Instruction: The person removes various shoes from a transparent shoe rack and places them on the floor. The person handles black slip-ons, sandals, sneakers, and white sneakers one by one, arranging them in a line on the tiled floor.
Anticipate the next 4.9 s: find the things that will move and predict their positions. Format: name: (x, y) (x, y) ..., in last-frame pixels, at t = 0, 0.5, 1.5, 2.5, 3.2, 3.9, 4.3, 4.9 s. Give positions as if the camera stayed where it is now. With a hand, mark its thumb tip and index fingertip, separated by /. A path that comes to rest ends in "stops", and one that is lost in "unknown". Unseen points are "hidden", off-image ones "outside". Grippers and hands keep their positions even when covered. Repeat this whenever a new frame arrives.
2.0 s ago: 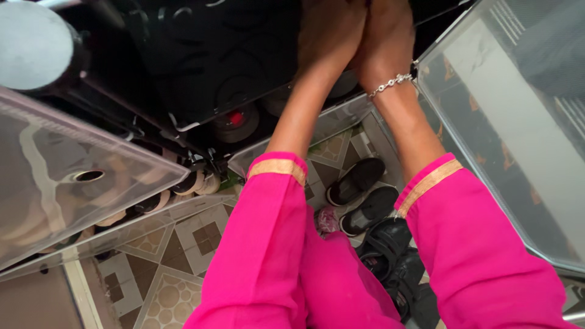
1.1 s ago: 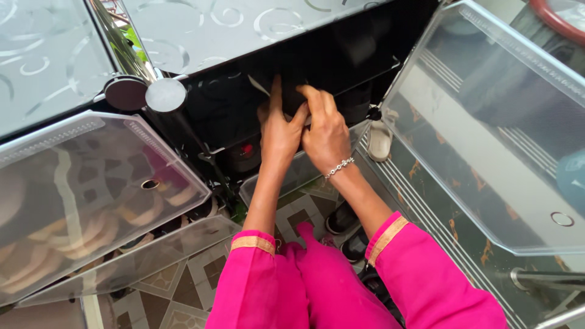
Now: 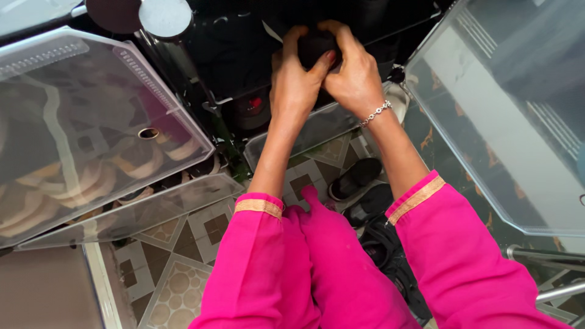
black slip-on shoe: (306, 32) (313, 25) (408, 122) (464, 216) (465, 283) (459, 320) (442, 321) (426, 309)
left hand: (333, 54)/(298, 26) (338, 55)/(308, 29) (411, 160)/(394, 133) (436, 269)/(432, 245) outside/(434, 312) outside/(424, 326) outside/(399, 322) outside/(382, 320)
right hand: (328, 60)/(326, 22) (327, 66)/(335, 28) (386, 161)/(417, 133) (423, 265)/(450, 250) outside/(446, 323) outside outside (375, 316)/(389, 318)

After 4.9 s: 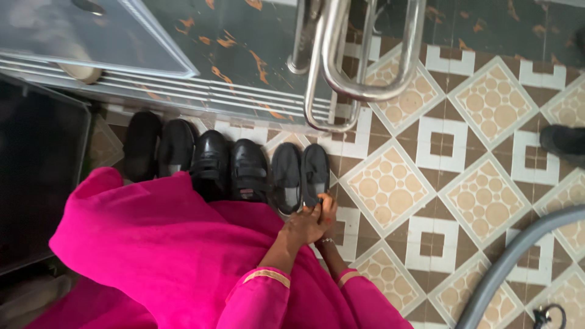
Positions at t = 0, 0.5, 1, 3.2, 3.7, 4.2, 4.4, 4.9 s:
black slip-on shoe: (315, 174) (316, 181) (322, 173) (345, 187) stops
left hand: (329, 219)/(316, 204) (329, 220)/(316, 210) (329, 207)/(322, 211) outside unknown
right hand: (308, 209)/(317, 198) (311, 210)/(318, 198) (325, 197)/(327, 183) unknown

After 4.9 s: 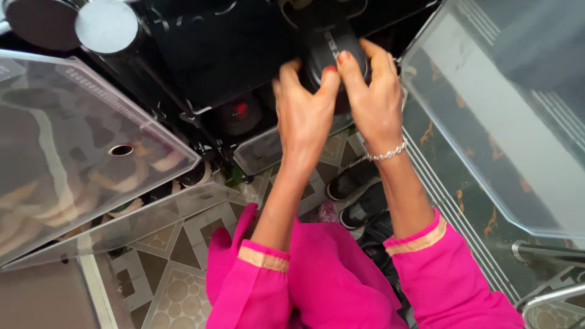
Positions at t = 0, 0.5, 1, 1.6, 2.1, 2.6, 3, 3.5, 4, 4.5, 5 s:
black sandal with tan buckle strap: (329, 41) (364, 91) (385, 159) (390, 242) (402, 267) (425, 295) (441, 325) outside outside outside outside
left hand: (331, 67)/(299, 61) (366, 158)/(332, 136) (382, 230)/(353, 202) (375, 277)/(351, 253) (386, 297)/(366, 273) (414, 310)/(390, 285) outside/(406, 305) outside outside outside outside
right hand: (345, 57)/(364, 42) (378, 145)/(400, 118) (393, 222)/(407, 189) (384, 278)/(391, 259) (397, 299)/(399, 286) (424, 315)/(426, 308) outside outside outside outside outside

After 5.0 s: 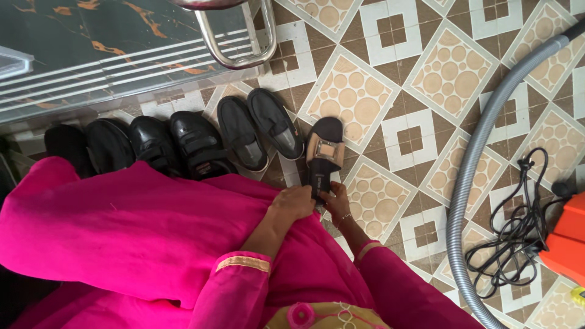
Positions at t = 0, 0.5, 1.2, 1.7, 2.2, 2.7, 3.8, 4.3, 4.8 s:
black sandal with tan buckle strap: (324, 158) (328, 172) stops
black sandal with tan buckle strap: hidden hidden hidden hidden hidden hidden outside outside (87, 213)
left hand: (312, 201)/(306, 195) (288, 185)/(284, 180) (45, 264)/(39, 244) outside outside outside outside outside (152, 228)/(133, 235)
right hand: (321, 194)/(331, 183) (283, 163)/(282, 150) (80, 197)/(69, 186) unknown

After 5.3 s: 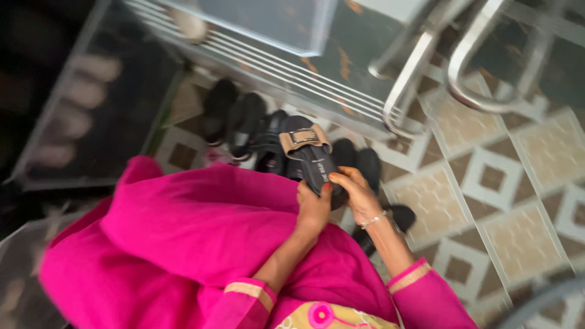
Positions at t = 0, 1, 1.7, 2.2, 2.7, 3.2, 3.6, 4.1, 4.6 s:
black sandal with tan buckle strap: (308, 157) (398, 201) (393, 222) hidden hidden hidden hidden hidden hidden
dark lace-up sneaker with red heel tab: outside outside outside outside outside outside outside (53, 141) (62, 138)
left hand: (328, 186)/(304, 181) (387, 241)/(372, 221) (390, 227)/(383, 225) (293, 171)/(295, 161) (124, 206)/(132, 186) (24, 214)/(20, 206) outside/(7, 176) (24, 146)/(61, 138) (13, 147)/(40, 156)
right hand: (335, 176)/(335, 169) (397, 228)/(400, 226) (383, 221)/(390, 212) (313, 187)/(316, 172) (253, 185)/(251, 170) (105, 171)/(99, 148) outside (6, 119)/(28, 125) (45, 118)/(61, 122)

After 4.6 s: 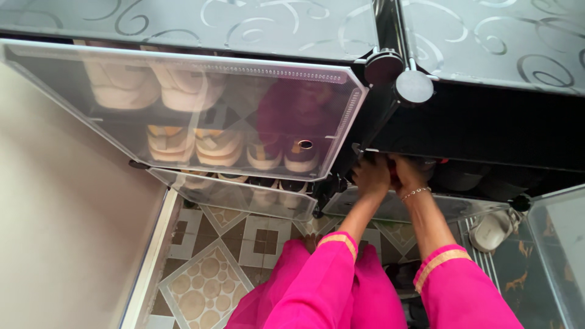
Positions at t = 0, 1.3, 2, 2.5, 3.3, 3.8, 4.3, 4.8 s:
dark lace-up sneaker with red heel tab: (390, 168) (436, 204) (479, 233) (472, 246) outside outside outside outside
left hand: (379, 151)/(360, 154) (417, 220)/(382, 216) (439, 275)/(406, 261) (426, 294)/(395, 280) outside outside outside outside
right hand: (392, 153)/(387, 157) (436, 228)/(429, 226) (461, 290)/(455, 272) (446, 310)/(443, 294) outside outside outside outside

